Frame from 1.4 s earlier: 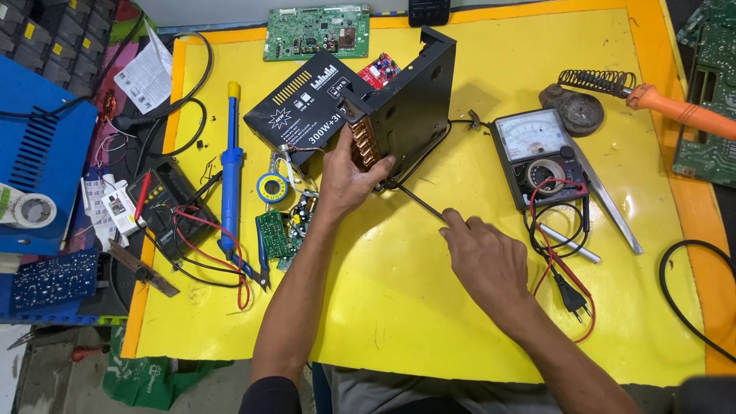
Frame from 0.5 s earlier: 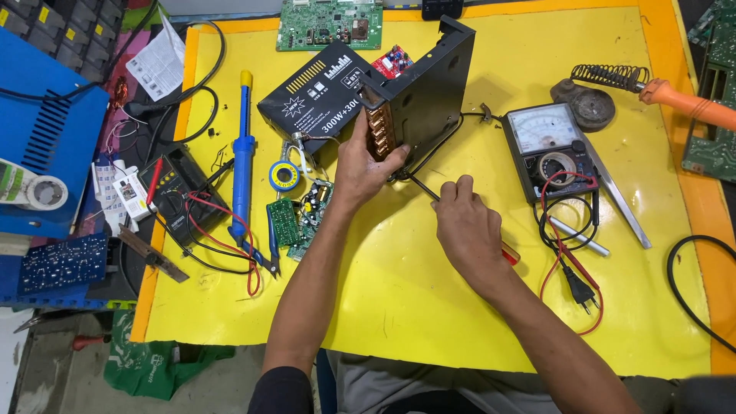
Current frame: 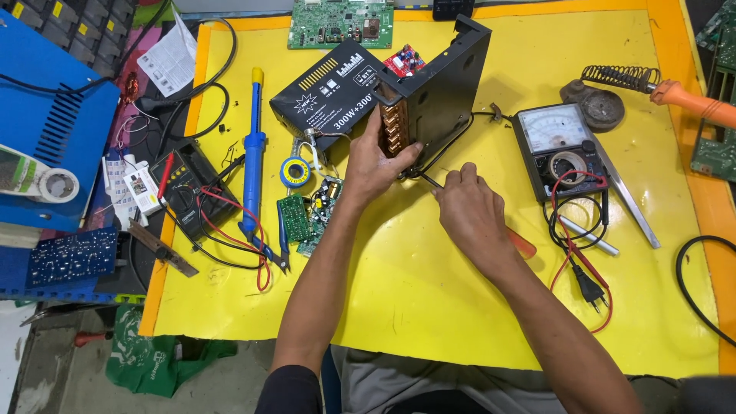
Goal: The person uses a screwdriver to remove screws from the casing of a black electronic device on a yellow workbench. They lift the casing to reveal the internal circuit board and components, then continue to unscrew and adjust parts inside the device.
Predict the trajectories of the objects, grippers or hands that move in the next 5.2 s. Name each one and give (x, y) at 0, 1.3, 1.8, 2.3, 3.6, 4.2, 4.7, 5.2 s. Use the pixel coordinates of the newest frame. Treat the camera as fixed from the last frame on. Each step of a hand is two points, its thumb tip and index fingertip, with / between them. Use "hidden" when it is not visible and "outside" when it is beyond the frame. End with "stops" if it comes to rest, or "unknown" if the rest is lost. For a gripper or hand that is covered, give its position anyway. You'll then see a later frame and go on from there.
black amplifier chassis: (438, 95) (438, 94) (435, 92) (438, 92) (438, 94) (434, 94) (453, 102) (456, 155)
red-handled screwdriver: (477, 215) (469, 201) (479, 203) (525, 169) (527, 187) stops
red amplifier circuit board with attached front panel: (393, 127) (393, 126) (391, 124) (394, 127) (393, 127) (391, 126) (403, 139) (446, 176)
small curved metal clip: hidden hidden (433, 172) (518, 106) (535, 93) stops
left hand: (419, 148)/(387, 96) (419, 148)/(393, 101) (420, 147)/(394, 105) (420, 151)/(397, 107) (421, 150)/(395, 109) (418, 149)/(393, 111) (422, 164)/(405, 119) (401, 174)/(425, 141)
right hand: (439, 191)/(452, 190) (425, 186)/(427, 181) (434, 174)/(434, 171) (510, 120)/(508, 115) (439, 178)/(440, 173) (444, 169)/(449, 166) (528, 96)/(485, 112) (504, 132)/(485, 134)

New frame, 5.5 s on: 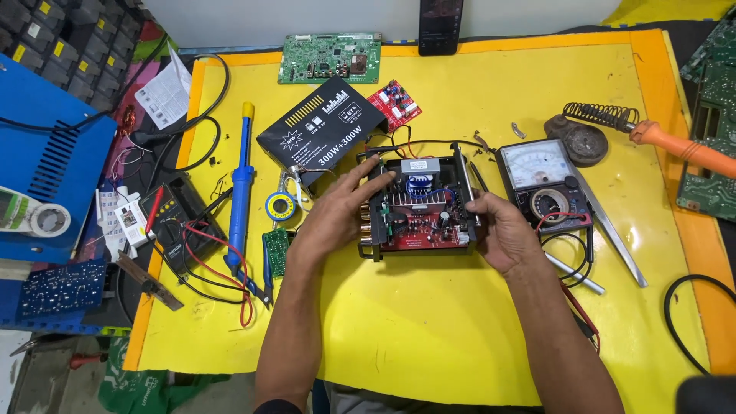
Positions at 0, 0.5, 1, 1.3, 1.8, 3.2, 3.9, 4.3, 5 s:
red-handled screwdriver: (481, 181) (481, 181) (481, 181) (481, 181) (481, 181) (514, 198) (509, 205) (525, 215) (497, 212)
red amplifier circuit board with attached front panel: (411, 222) (409, 229) (407, 231) (407, 228) (404, 227) (394, 232) (379, 233) (381, 230) (397, 234)
left hand: (349, 216)/(396, 180) (372, 186)/(353, 171) (381, 184)/(369, 172) (379, 180)/(372, 167) (367, 176)/(372, 169) (368, 184)/(341, 166) (444, 246)/(439, 239) (438, 241)/(441, 243) (362, 204)/(350, 195)
right hand: (476, 210)/(468, 195) (444, 213)/(449, 198) (445, 226)/(452, 185) (449, 226)/(457, 188) (446, 222)/(457, 182) (476, 210)/(489, 211) (531, 216)/(559, 217) (578, 234)/(638, 210) (512, 176)/(531, 137)

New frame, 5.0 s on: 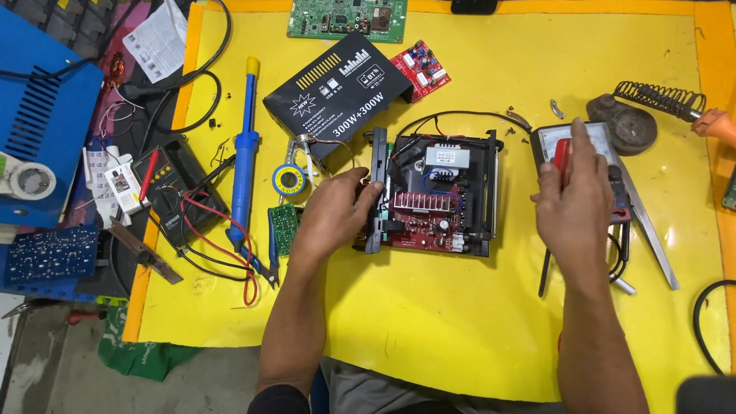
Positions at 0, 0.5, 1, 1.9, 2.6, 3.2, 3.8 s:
black amplifier chassis: (438, 192) (439, 187) (438, 187) (438, 192) (443, 191) (446, 188) (459, 185)
red-handled screwdriver: (553, 213) (536, 197) stops
red amplifier circuit board with attached front panel: (415, 219) (390, 217) (389, 217) (417, 219) (416, 219) (418, 217) (400, 222)
left hand: (380, 185)/(365, 173) (381, 182)/(371, 176) (382, 183)/(371, 173) (395, 190)/(369, 171) (392, 182)/(369, 160) (394, 182)/(377, 159) (383, 182)/(368, 166)
right hand: (553, 163)/(582, 119) (393, 211)/(397, 206) (387, 205)/(387, 207) (495, 170)/(498, 155) (489, 183)/(493, 189) (490, 182)/(494, 182) (499, 174)/(508, 180)

